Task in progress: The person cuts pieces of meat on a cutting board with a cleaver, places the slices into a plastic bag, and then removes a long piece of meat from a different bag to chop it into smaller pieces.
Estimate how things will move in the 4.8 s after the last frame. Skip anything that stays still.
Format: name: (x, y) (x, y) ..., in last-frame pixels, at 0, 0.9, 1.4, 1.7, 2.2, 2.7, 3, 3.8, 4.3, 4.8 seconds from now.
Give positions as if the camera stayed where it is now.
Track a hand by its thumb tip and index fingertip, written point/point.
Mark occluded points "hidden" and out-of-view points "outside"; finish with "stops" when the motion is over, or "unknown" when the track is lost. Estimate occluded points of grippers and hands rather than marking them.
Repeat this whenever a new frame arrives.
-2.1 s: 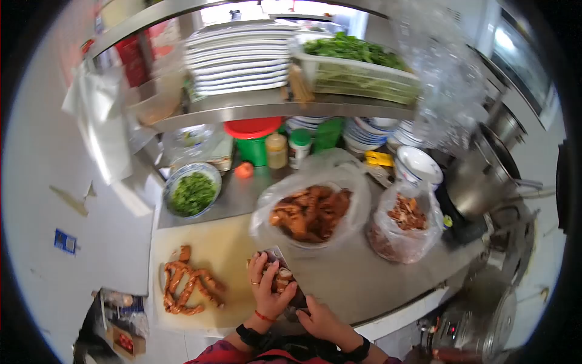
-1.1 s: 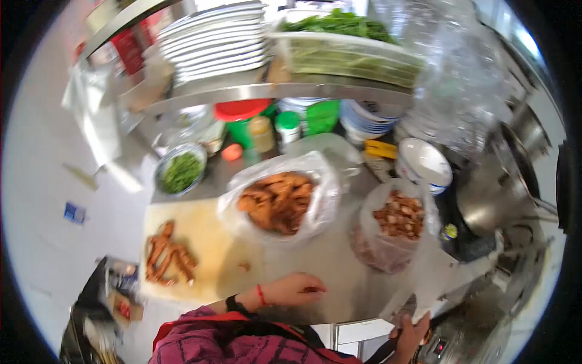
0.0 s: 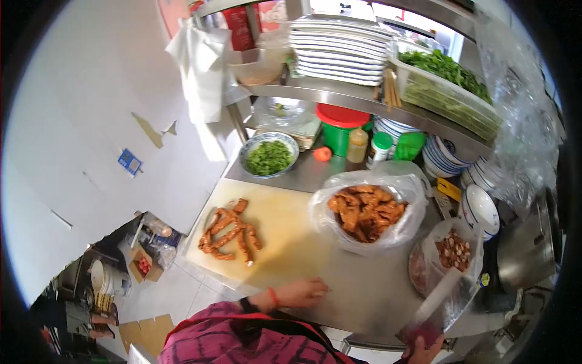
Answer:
steel cleaver: (441, 305) (319, 264) (271, 240) (243, 228) (256, 220) (317, 255) (323, 268) (312, 268) (319, 276) (316, 274)
long forked strip of braised meat: (215, 227) (215, 227) (224, 217) (221, 225) (224, 220) (246, 218) (238, 211) (261, 216) stops
strip of braised meat: (239, 234) (268, 236) (249, 233) (267, 227) (274, 219) (279, 221) (271, 218) (281, 222) (277, 232) (283, 234)
left hand: (319, 300)/(327, 291) (294, 230)/(294, 220) (235, 251)/(238, 226) (237, 248)/(241, 235) (239, 234)/(242, 226) (297, 212)/(299, 202) (259, 239)/(266, 210) (286, 232)/(285, 225) (269, 250)/(278, 247) (282, 248)/(290, 236)
right hand: (423, 334)/(432, 323) (309, 299)/(320, 292) (270, 271)/(282, 262) (249, 257)/(255, 251) (257, 249)/(264, 243) (303, 287)/(317, 283) (311, 298)/(323, 294) (306, 299)/(318, 293) (311, 306)/(322, 302) (311, 303)/(323, 295)

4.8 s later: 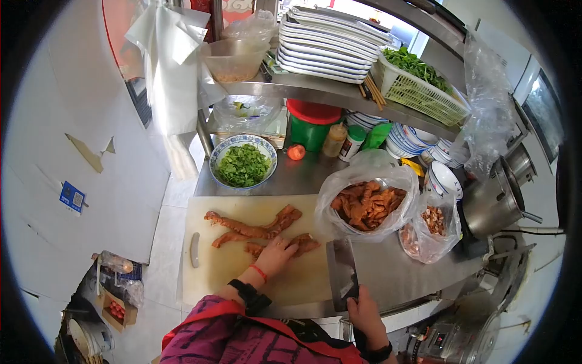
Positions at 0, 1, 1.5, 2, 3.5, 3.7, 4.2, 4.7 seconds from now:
steel cleaver: (343, 273) (310, 261) (309, 246) (298, 256) (288, 261) (278, 270) (274, 258) (266, 249)
strip of braised meat: (296, 246) (262, 263) (260, 263) (259, 262) (264, 270) (268, 269) (268, 272) (280, 264)
left hand: (291, 259)/(296, 245) (296, 273)/(297, 262) (295, 273)/(296, 260) (287, 276)/(293, 266) (267, 281)/(269, 265) (263, 283)/(265, 272) (263, 284)/(262, 273) (261, 284)/(261, 277)
right hand: (350, 300)/(357, 289) (322, 293)/(327, 285) (313, 277)/(319, 269) (307, 287)/(314, 280) (297, 293)/(304, 285) (292, 302)/(297, 296) (284, 291)/(292, 283) (275, 283)/(281, 277)

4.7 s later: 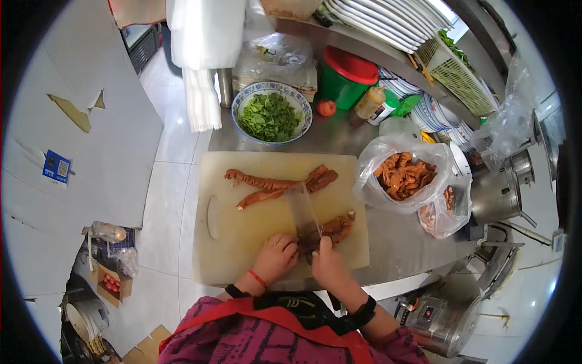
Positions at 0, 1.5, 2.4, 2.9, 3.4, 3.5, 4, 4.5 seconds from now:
steel cleaver: (303, 217) (287, 234) (332, 246) (358, 243) (341, 243) (345, 243) (465, 227) (468, 236)
strip of braised meat: (323, 235) (310, 240) (297, 244) (339, 233) (339, 234) (346, 239) (464, 217) (468, 200)
left hand: (296, 256)/(297, 248) (278, 268)/(275, 257) (277, 274)/(273, 250) (330, 258)/(340, 223) (348, 247)/(350, 225) (356, 253)/(359, 231) (466, 225)/(467, 211) (463, 206)/(464, 200)
right hand: (314, 255)/(320, 249) (304, 272)/(310, 265) (340, 277)/(345, 267) (359, 267)/(362, 257) (341, 270)/(346, 255) (343, 278)/(347, 266) (457, 250)/(459, 244) (464, 257)/(465, 252)

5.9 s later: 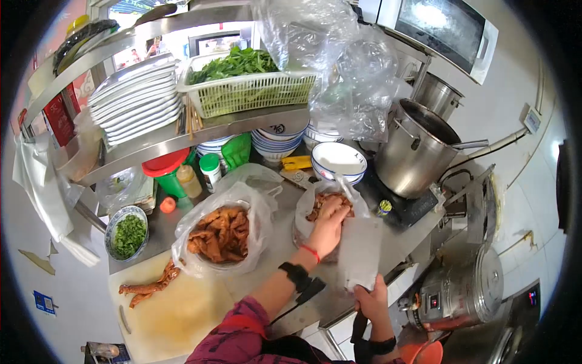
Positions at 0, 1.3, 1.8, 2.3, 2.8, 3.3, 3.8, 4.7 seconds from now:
steel cleaver: (359, 253) (203, 308) (202, 304) (220, 309) (237, 307) (204, 303) (204, 305) (146, 320)
long forked strip of braised meat: (151, 287) (184, 323) (184, 318) (184, 318) (179, 320) (175, 323) (183, 323) (186, 322)
left hand: (341, 223)/(349, 210) (157, 332)/(157, 322) (138, 312)/(134, 304) (173, 302)/(173, 295) (236, 264)/(243, 247) (151, 341)/(144, 326) (158, 345)/(149, 337) (159, 338)/(153, 329)
right hand: (353, 287)/(361, 275) (218, 331)/(222, 320) (219, 327)/(223, 316) (240, 334)/(245, 324) (256, 333)/(260, 323) (224, 326)/(228, 315) (222, 323)/(224, 310) (168, 339)/(166, 331)

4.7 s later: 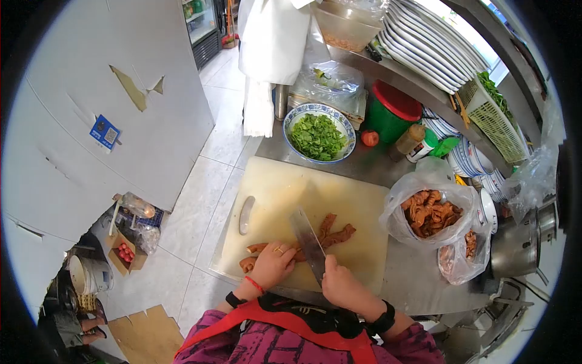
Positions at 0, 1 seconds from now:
steel cleaver: (307, 241) (377, 239)
long forked strip of braised meat: (300, 249) (317, 233)
left hand: (292, 263)/(296, 251) (341, 244)/(340, 212)
right hand: (327, 276)/(328, 266) (382, 270)/(390, 259)

